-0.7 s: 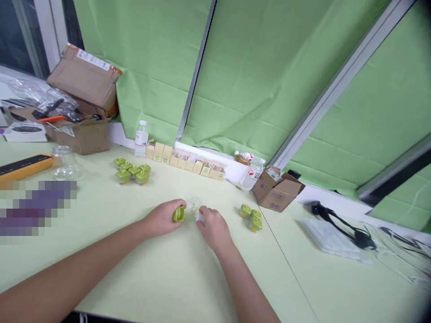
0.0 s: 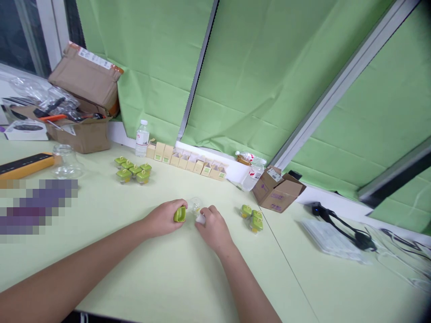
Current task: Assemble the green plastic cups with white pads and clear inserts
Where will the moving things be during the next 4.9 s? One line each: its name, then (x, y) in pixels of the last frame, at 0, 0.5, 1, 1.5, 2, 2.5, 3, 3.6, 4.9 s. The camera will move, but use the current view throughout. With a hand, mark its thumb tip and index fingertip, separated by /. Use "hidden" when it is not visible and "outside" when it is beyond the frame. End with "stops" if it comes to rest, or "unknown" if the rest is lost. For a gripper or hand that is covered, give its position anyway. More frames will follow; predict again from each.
white pad: (200, 218) (200, 218) (197, 210) (189, 211) (186, 214) (184, 216) stops
right hand: (201, 223)/(200, 215) (201, 223)/(199, 215) (194, 213)/(197, 204) (190, 212)/(194, 209) (186, 215)/(188, 213) (183, 220)/(184, 214) stops

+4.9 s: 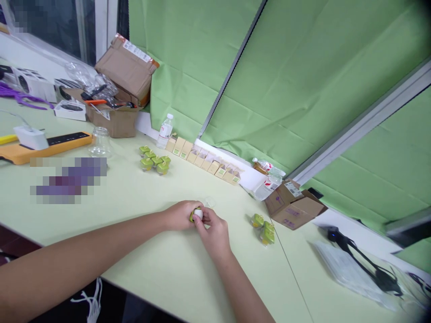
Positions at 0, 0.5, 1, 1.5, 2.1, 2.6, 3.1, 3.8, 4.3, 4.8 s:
green plastic lid: (194, 214) (194, 214) (194, 216) (195, 215) (196, 212) (197, 211) (198, 213) (212, 214) (219, 210) (219, 209)
white pad: (198, 214) (198, 214) (198, 214) (199, 215) (199, 211) (199, 211) (199, 213) (205, 216) (212, 211) (213, 211)
left hand: (199, 222)/(204, 216) (200, 223)/(203, 216) (201, 225)/(203, 218) (202, 226)/(206, 217) (207, 223)/(212, 208) (207, 222)/(214, 201) (206, 223)/(213, 204) (209, 231)/(219, 205) (207, 212)/(211, 192) (205, 208)/(206, 192)
right hand: (197, 217)/(198, 209) (198, 217)/(197, 209) (198, 218)/(195, 209) (198, 219)/(197, 210) (209, 208)/(209, 207) (210, 209)/(202, 211) (209, 211)/(204, 209) (212, 206)/(206, 208) (222, 204)/(217, 206) (224, 204)/(219, 207)

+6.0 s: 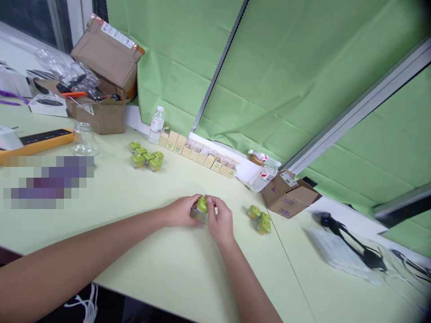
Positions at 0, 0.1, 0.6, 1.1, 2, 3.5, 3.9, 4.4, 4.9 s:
green plastic lid: (202, 205) (202, 205) (199, 210) (249, 215) (256, 217) stops
clear plastic cup: (197, 213) (197, 212) (193, 209) (246, 221) (254, 222) stops
green plastic lid: (156, 162) (156, 162) (156, 162) (156, 162) (156, 162) (198, 206) (216, 197) (207, 202) (203, 206)
white pad: hidden hidden hidden hidden hidden hidden (212, 201) (203, 209) (200, 212)
clear plastic cup: (155, 168) (155, 168) (155, 168) (155, 168) hidden (194, 209) (187, 194) (190, 196) hidden
left hand: (202, 227)/(207, 204) (201, 226)/(208, 203) (201, 222)/(204, 195) (198, 214)/(200, 194) (167, 169)/(166, 159) (196, 219)/(205, 202) (188, 201)/(190, 190) (191, 203)/(198, 186) (193, 214)/(212, 207)
right hand: (210, 201)/(205, 198) (210, 202)/(204, 198) (206, 207)/(200, 205) (255, 214)/(253, 215) (212, 209)/(207, 207) (205, 203)/(201, 202) (218, 196)/(216, 197) (207, 204)/(203, 201) (198, 209)/(197, 203)

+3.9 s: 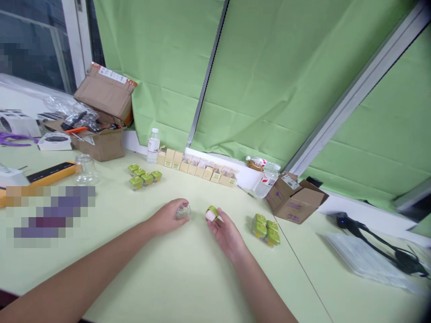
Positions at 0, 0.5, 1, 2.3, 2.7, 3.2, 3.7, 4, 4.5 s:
green plastic lid: (213, 212) (203, 218) (200, 222) hidden (195, 236) (192, 218) (197, 214) (203, 215) (202, 214)
white pad: (210, 216) (201, 225) (198, 229) (201, 233) (204, 237) (205, 225) stops
left hand: (187, 218)/(189, 206) (189, 220)/(195, 202) (192, 232)/(210, 222) (197, 234)/(214, 223) (194, 241)/(214, 228) (189, 227)/(195, 219) (194, 223)/(198, 211) (199, 225)/(203, 205) (204, 216)/(207, 218)
right hand: (216, 209)/(215, 211) (204, 220)/(202, 216) (196, 226)/(195, 219) (200, 226)/(195, 223) (202, 232)/(197, 229) (204, 229)/(204, 225) (207, 222)/(206, 215) (207, 215)/(203, 217) (208, 215)/(206, 216)

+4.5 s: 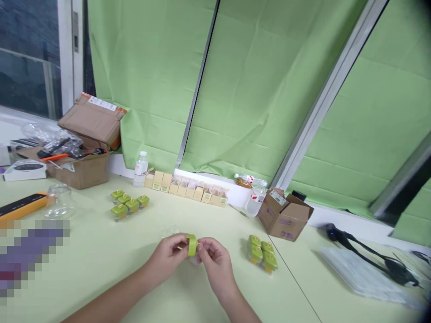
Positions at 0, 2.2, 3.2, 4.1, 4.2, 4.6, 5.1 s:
green plastic lid: (192, 245) hidden (200, 243) (203, 252) stops
left hand: (194, 246)/(198, 247) (180, 249)/(178, 250) (180, 246)/(172, 247) (178, 253)/(182, 250) (180, 252)/(183, 244) (181, 248)/(187, 231) (181, 246)/(188, 228)
right hand: (199, 245)/(197, 246) (169, 268)/(169, 245) (197, 249)/(198, 236) (205, 244)/(204, 237) (206, 243)/(204, 238) (205, 245)/(201, 240) (205, 246)/(199, 242)

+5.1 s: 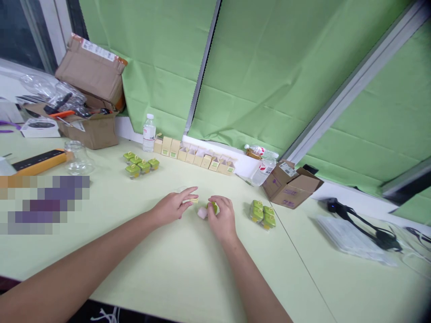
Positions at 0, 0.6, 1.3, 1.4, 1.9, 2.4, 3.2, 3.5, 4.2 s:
left hand: (191, 203)/(197, 189) (192, 216)/(198, 197) (192, 219)/(199, 211) (194, 218)/(201, 209) (195, 221)/(207, 208) (193, 218)/(202, 213) (193, 218)/(202, 213) (192, 218)/(201, 213) (197, 215)/(202, 202)
right hand: (213, 205)/(208, 201) (213, 204)/(208, 201) (212, 204)/(207, 202) (211, 204)/(207, 201) (211, 202)/(210, 201) (215, 201)/(215, 203) (213, 204)/(213, 201) (212, 205)/(213, 202) (218, 198)/(218, 196)

